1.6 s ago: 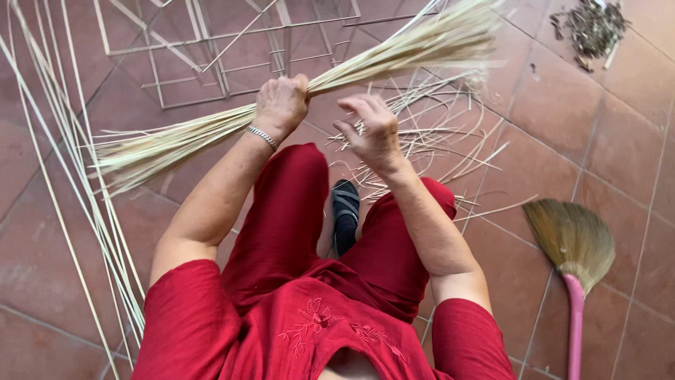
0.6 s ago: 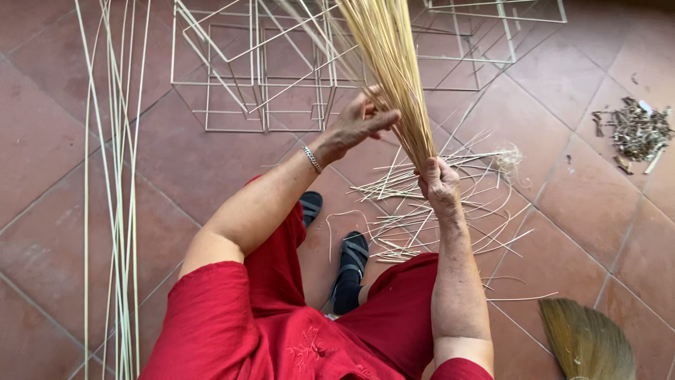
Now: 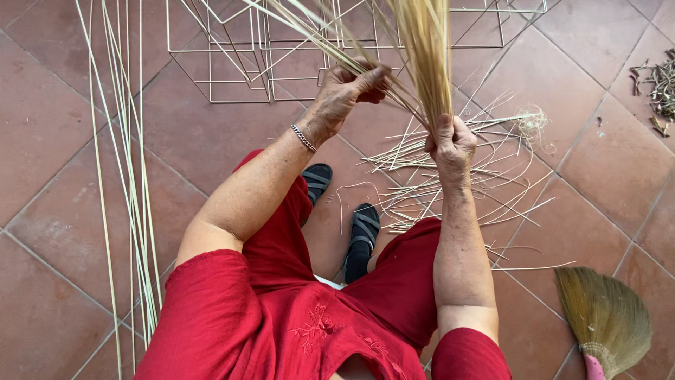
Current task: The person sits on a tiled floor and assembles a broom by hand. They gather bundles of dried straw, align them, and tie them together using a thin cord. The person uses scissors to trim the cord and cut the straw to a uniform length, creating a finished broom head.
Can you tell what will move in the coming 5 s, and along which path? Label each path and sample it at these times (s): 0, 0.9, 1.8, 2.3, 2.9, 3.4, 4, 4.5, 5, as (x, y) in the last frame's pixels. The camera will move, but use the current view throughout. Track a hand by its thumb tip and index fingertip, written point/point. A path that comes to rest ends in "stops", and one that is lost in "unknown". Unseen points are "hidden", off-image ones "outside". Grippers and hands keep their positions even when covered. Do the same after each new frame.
bundle of pale straw strips: (433, 84) (361, 83) (397, 89) (413, 94) (416, 97) (397, 101) (387, 102) (395, 112) (384, 127)
left hand: (378, 70)/(386, 70) (378, 76)/(395, 72) (362, 75)/(374, 96) (350, 71)/(350, 89) (367, 93)/(365, 108) (339, 62)/(336, 49) (340, 65)/(331, 55) (347, 83)/(344, 83) (363, 90)/(361, 91)
right hand: (445, 117)/(432, 133) (391, 134)/(423, 99) (405, 125)/(408, 128) (419, 127)/(411, 142) (424, 125)/(414, 142) (414, 134)/(409, 142) (416, 135)/(407, 152) (415, 138)/(412, 149) (405, 148)/(405, 158)

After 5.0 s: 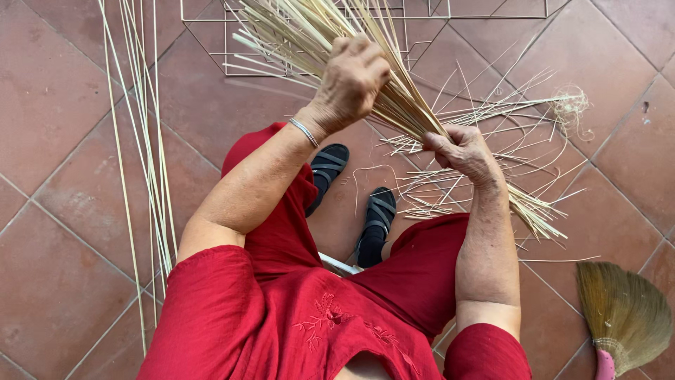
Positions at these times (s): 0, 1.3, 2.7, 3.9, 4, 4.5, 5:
bundle of pale straw strips: (406, 111) (418, 77) (403, 66) (424, 88) (427, 89) (448, 91) (458, 95)
left hand: (386, 69)/(383, 70) (399, 102)/(385, 91) (391, 62)/(392, 46) (430, 67)/(429, 39) (435, 60)/(437, 47) (418, 42)/(416, 57) (442, 99)/(446, 90)
right hand: (428, 134)/(426, 145) (485, 101)/(516, 98) (406, 116)/(402, 125) (414, 117)/(413, 124) (416, 118)/(415, 127) (438, 118)/(431, 128) (435, 121)/(434, 121)

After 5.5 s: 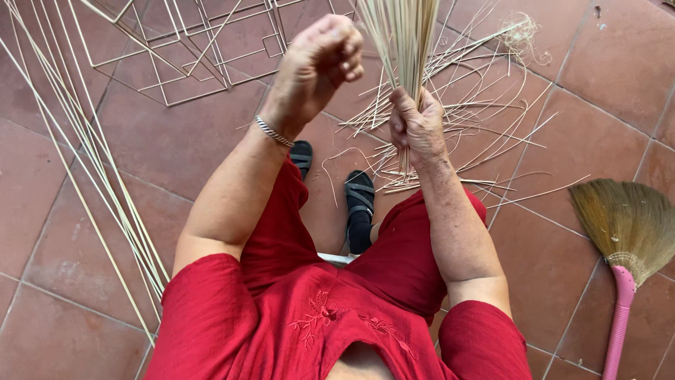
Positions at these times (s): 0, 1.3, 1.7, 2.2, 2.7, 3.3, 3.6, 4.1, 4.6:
bundle of pale straw strips: (406, 61) (375, 40) (387, 31) (423, 97) (452, 128) (454, 155) (458, 165) (459, 159) (430, 146)
left hand: (339, 30)/(343, 40) (378, 7)/(392, 8) (396, 11)/outside (434, 88)/(437, 78) (460, 133)/(459, 126) (456, 146)/(450, 137) (453, 129)/(456, 126) (431, 159)/(406, 161) (447, 148)/(438, 151)
right hand: (400, 88)/(396, 100) (382, 95)/(421, 42) (411, 91)/(421, 90) (450, 166)/(446, 166) (444, 203)/(426, 202) (439, 215)/(431, 224) (452, 211)/(441, 216) (444, 204)/(441, 208) (427, 189)/(452, 177)

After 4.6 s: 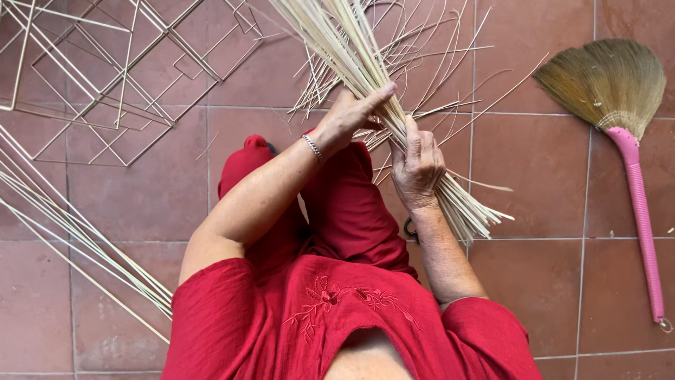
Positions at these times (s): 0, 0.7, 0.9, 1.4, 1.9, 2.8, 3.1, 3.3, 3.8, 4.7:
bundle of pale straw strips: (378, 93) (389, 108) (392, 104) (407, 109) (416, 108) (423, 113) (421, 114) (420, 114) (419, 115) (403, 98)
left hand: (392, 88)/(391, 93) (396, 105)/(402, 89) (395, 106)/(397, 100) (390, 105)/(396, 92) (394, 112)/(394, 102) (387, 75)/(377, 64) (377, 72)/(374, 58) (375, 76)/(377, 65) (385, 77)/(370, 86) (386, 131)/(388, 81)
right hand: (394, 136)/(411, 114) (402, 151)/(395, 155) (401, 149)/(397, 152) (421, 138)/(411, 144) (419, 144)/(415, 146) (417, 169)/(422, 170) (416, 171)/(420, 172) (415, 172)/(419, 174) (417, 169)/(420, 172) (414, 141)/(404, 144)

